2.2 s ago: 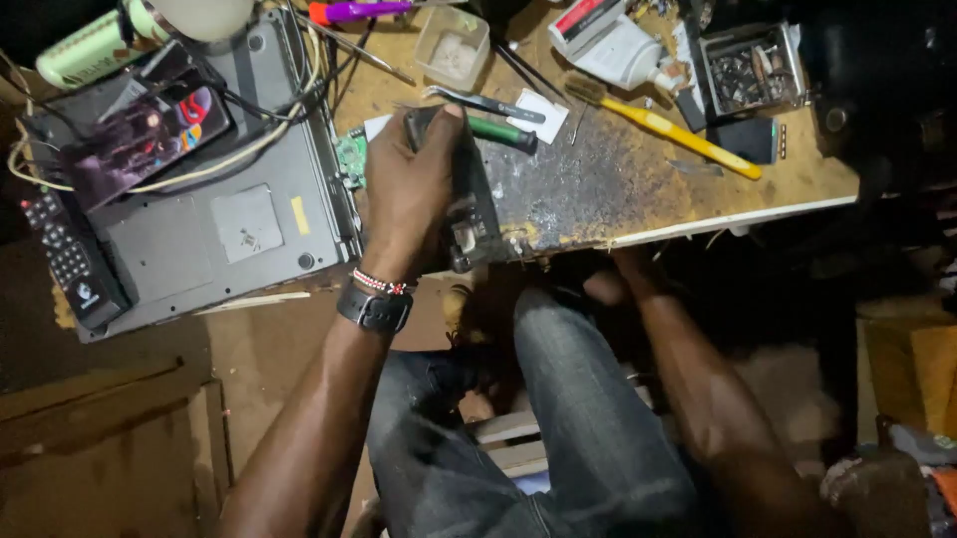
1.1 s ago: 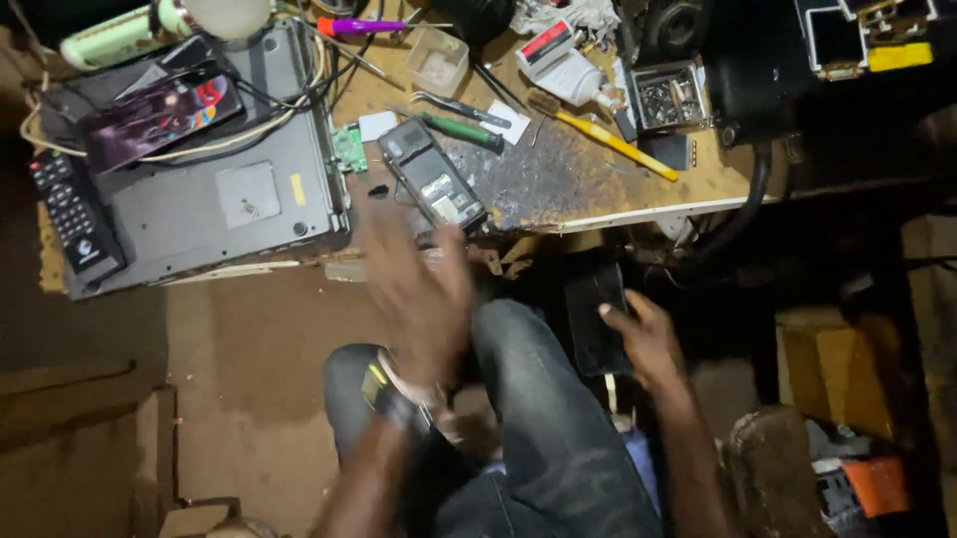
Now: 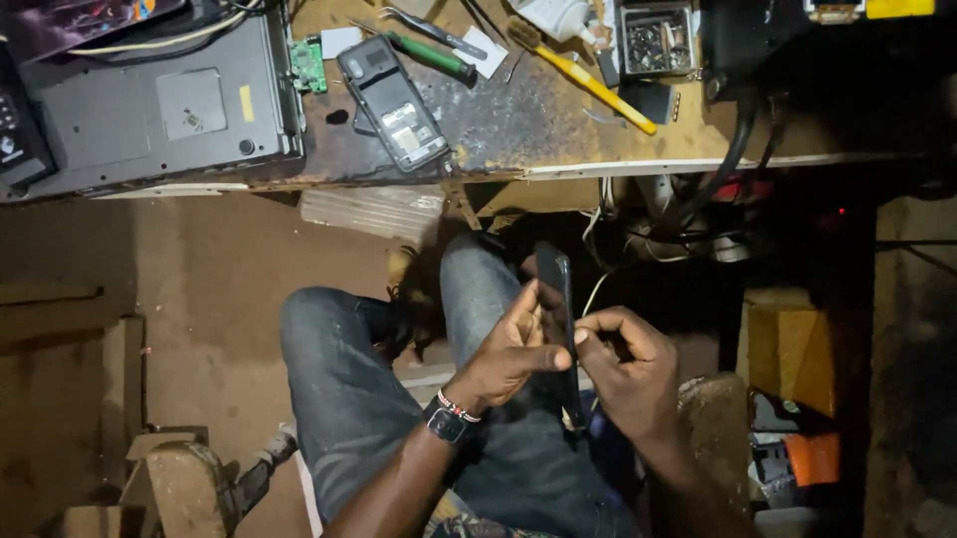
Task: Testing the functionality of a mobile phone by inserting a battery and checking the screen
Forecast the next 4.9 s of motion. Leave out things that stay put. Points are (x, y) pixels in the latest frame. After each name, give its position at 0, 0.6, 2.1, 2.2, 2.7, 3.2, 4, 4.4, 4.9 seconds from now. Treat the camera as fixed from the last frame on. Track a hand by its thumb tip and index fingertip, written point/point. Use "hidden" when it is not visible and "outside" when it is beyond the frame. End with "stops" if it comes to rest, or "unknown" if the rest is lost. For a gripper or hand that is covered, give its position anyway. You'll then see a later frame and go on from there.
black touchscreen smartphone: (556, 326) (548, 319) (568, 309) (569, 306) (569, 311) (561, 313) (554, 334) stops
white charging cable: (595, 290) (583, 282) (577, 406) (579, 407) (587, 409) (589, 364) (593, 285) stops
left hand: (570, 355)/(557, 276) (572, 354)/(534, 267) (607, 349)/(521, 242) (582, 340)/(525, 250) (539, 325)/(519, 259) (565, 320)/(514, 257) (546, 270)/(564, 258) (547, 275)/(559, 265) (545, 265)/(561, 256)
right hand: (582, 329)/(578, 337) (582, 329)/(578, 337) (616, 284)/(577, 283) (620, 284)/(582, 283) (621, 281)/(566, 278) (601, 300)/(533, 297) (569, 315)/(527, 280) (567, 326)/(528, 281) (572, 338)/(533, 276)

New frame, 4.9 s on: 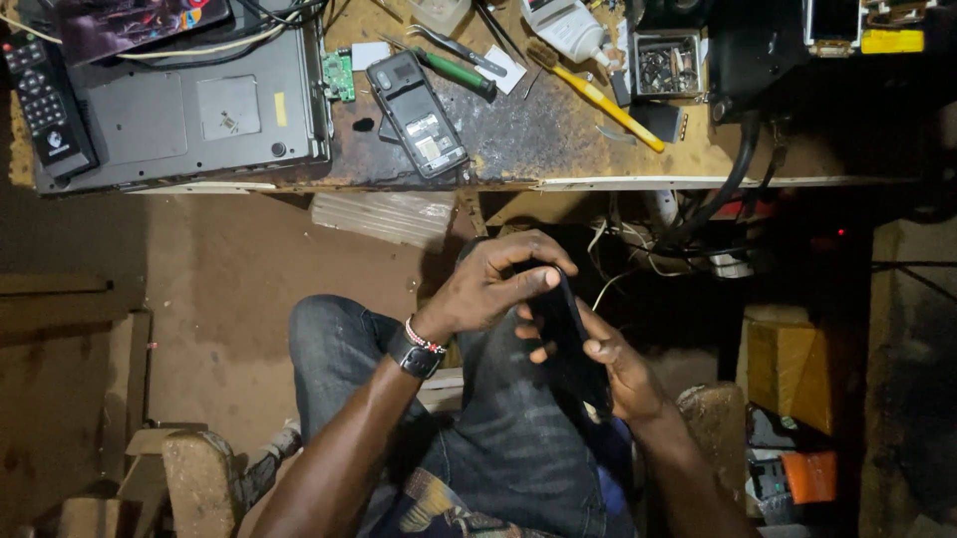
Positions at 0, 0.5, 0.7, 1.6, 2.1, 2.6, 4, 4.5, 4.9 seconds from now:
left hand: (560, 271)/(575, 263) (571, 285)/(588, 274) (569, 283)/(585, 269) (553, 337)/(522, 283) (594, 374)/(510, 281) (594, 374)/(514, 277) (597, 378)/(519, 275) stops
right hand: (582, 341)/(546, 282) (588, 349)/(551, 304) (582, 344)/(544, 308) (598, 343)/(561, 304) (582, 350)/(546, 299) (580, 349)/(547, 297) (578, 341)/(556, 289) stops

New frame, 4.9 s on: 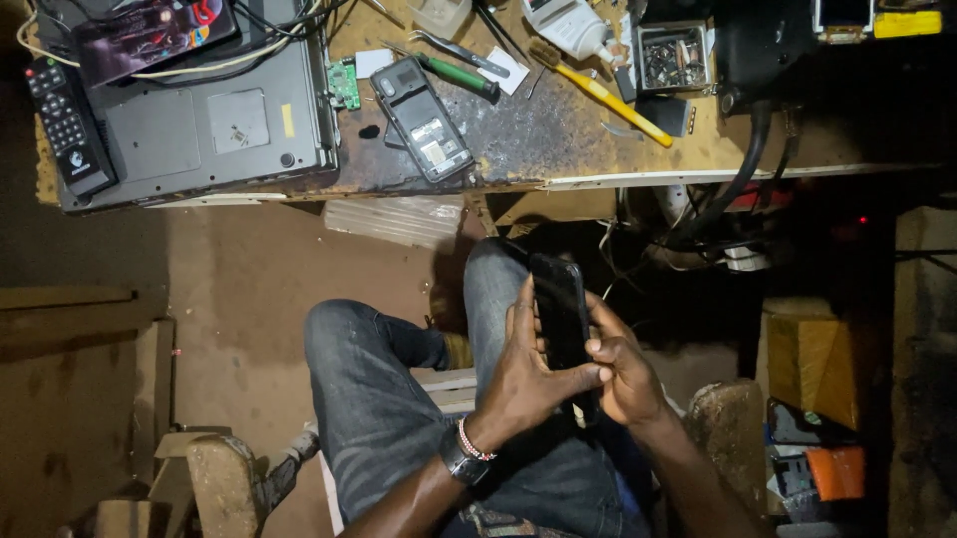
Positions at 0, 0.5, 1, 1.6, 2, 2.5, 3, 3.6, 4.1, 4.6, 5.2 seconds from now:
black touchscreen smartphone: (564, 327) (567, 328) (567, 328) (567, 328) (560, 326) (533, 332) (453, 293) (467, 310) (460, 306) stops
white charging cable: (610, 284) (610, 281) (608, 278) (610, 281) (607, 287) (589, 297) (559, 302) (585, 310) (577, 310) (571, 306) (583, 306)
left hand: (609, 373)/(527, 271) (610, 375)/(529, 273) (611, 376)/(528, 273) (613, 376)/(530, 273) (611, 367)/(524, 274) (525, 305)/(529, 296) (427, 295)/(473, 259) (433, 302)/(492, 269) (430, 298)/(490, 267) (427, 291)/(492, 263) (409, 300)/(491, 265)
right hand: (589, 350)/(561, 289) (592, 350)/(571, 295) (593, 354)/(573, 299) (591, 350)/(571, 296) (589, 336)/(559, 285) (589, 325)/(581, 298) (531, 353)/(540, 332) (541, 365)/(551, 354) (537, 358)/(544, 349) stops

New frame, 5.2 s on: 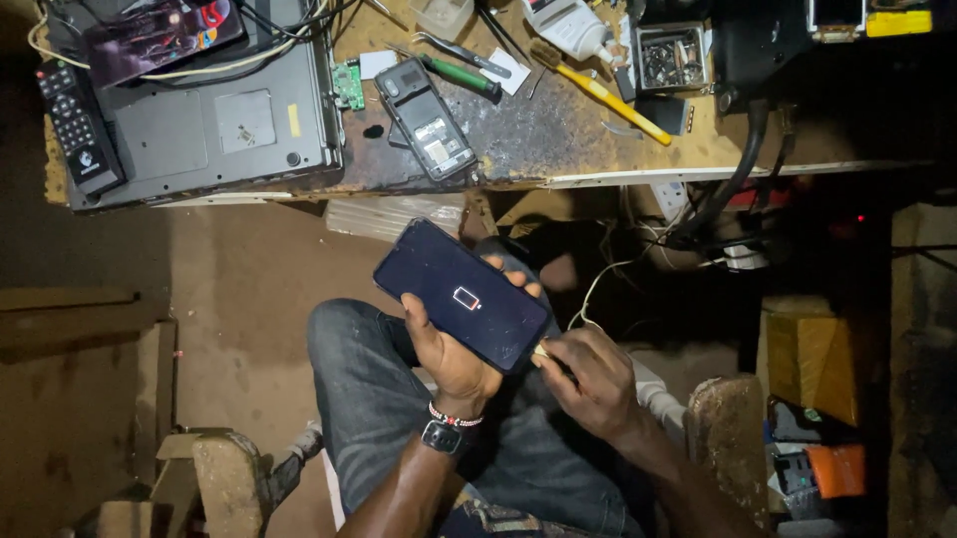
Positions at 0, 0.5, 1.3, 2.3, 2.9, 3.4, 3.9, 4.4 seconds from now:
black touchscreen smartphone: (462, 296) (463, 297) (463, 300) (553, 324) (553, 328) (553, 328) (574, 287) (576, 224)
white charging cable: (585, 300) (573, 303) (573, 303) (620, 302) (574, 447) (572, 456) (578, 394) (577, 294)
left hand: (414, 294)/(495, 260) (421, 299)/(496, 264) (415, 301)/(496, 272) (449, 324)/(476, 297) (243, 386)/(234, 380) (237, 388)/(234, 384) (230, 390)/(226, 380) (232, 378)/(230, 375)
right hand: (538, 353)/(541, 342) (536, 351)/(544, 340) (533, 358)/(543, 346) (597, 341)/(572, 303) (587, 333)/(547, 288) (578, 322)/(548, 289) (580, 294)/(586, 277) (579, 218)/(603, 202)

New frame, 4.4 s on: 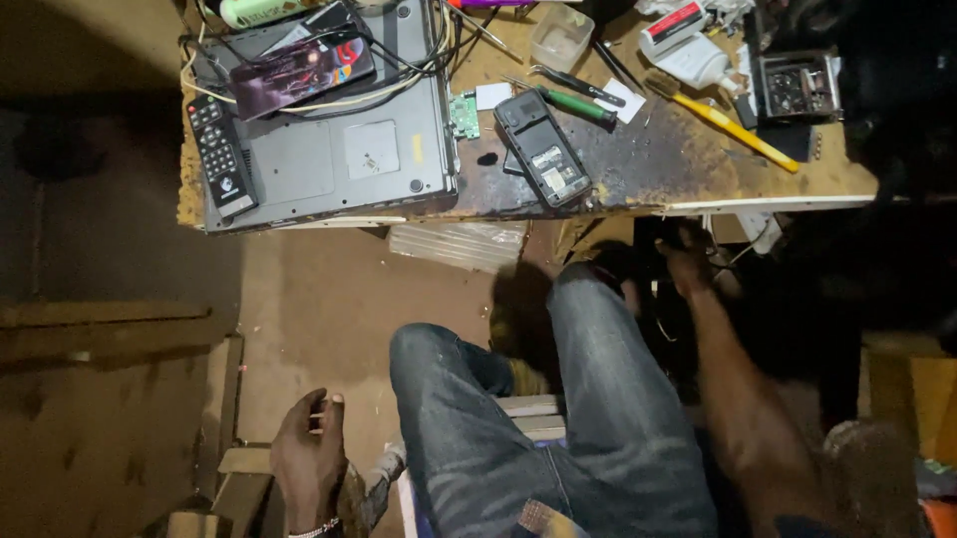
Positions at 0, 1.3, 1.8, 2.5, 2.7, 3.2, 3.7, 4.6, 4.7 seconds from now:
black feature phone with open back: (541, 148) (541, 148) (531, 155) (539, 222) (463, 368) (423, 379) (434, 382) (445, 389) (441, 387)
black touchscreen smartphone: (655, 248) (645, 229) stops
white charging cable: (662, 321) (688, 280) stops
small black phone battery with green edge: hidden hidden (485, 184) (485, 184) (485, 184) (485, 184) (501, 163) stops
left hand: (335, 397)/(327, 394) (330, 401)/(321, 395) (465, 372)/(456, 353) (466, 392)/(478, 351) (431, 371)/(456, 329) (362, 364)/(440, 382) (388, 372)/(458, 338) (411, 385)/(482, 348) (404, 386)/(476, 346)
right hand: (658, 242)/(683, 226) (644, 272)/(647, 259) (516, 205)/(558, 142) (519, 304)/(564, 251) (452, 434)/(474, 373) (509, 179)/(521, 155) (487, 162)/(528, 145) (514, 151)/(529, 142) (511, 150)/(528, 137)

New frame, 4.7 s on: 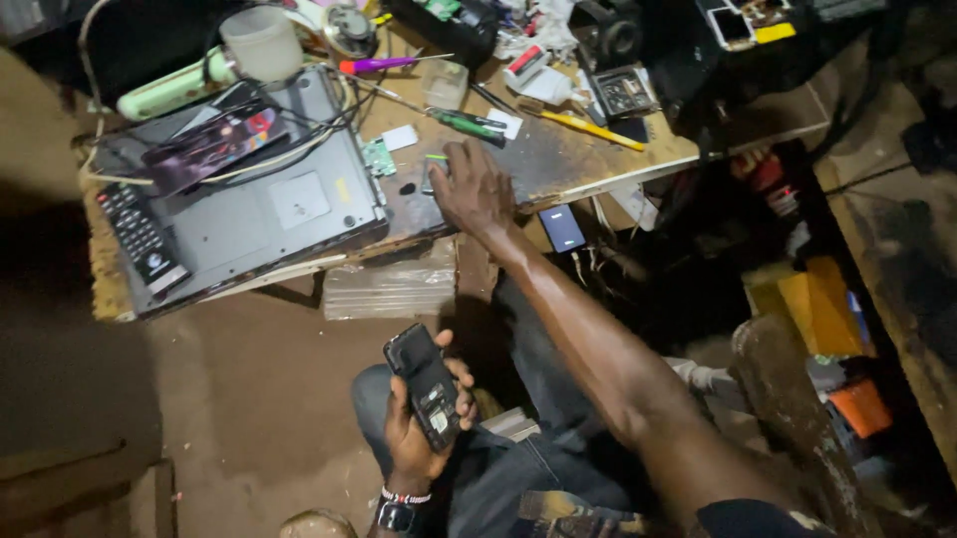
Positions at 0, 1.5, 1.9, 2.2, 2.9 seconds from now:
black feature phone with open back: (425, 386) (425, 360) (422, 363) (420, 363) (425, 357)
left hand: (393, 380)/(448, 335) (337, 375)/(419, 324) (336, 377)/(418, 324) (337, 377)/(419, 326) (340, 379)/(412, 322)
right hand: (434, 166)/(446, 154) (444, 160)/(446, 155) (422, 191)/(435, 156) (414, 201)/(429, 156) (454, 158)/(458, 144)

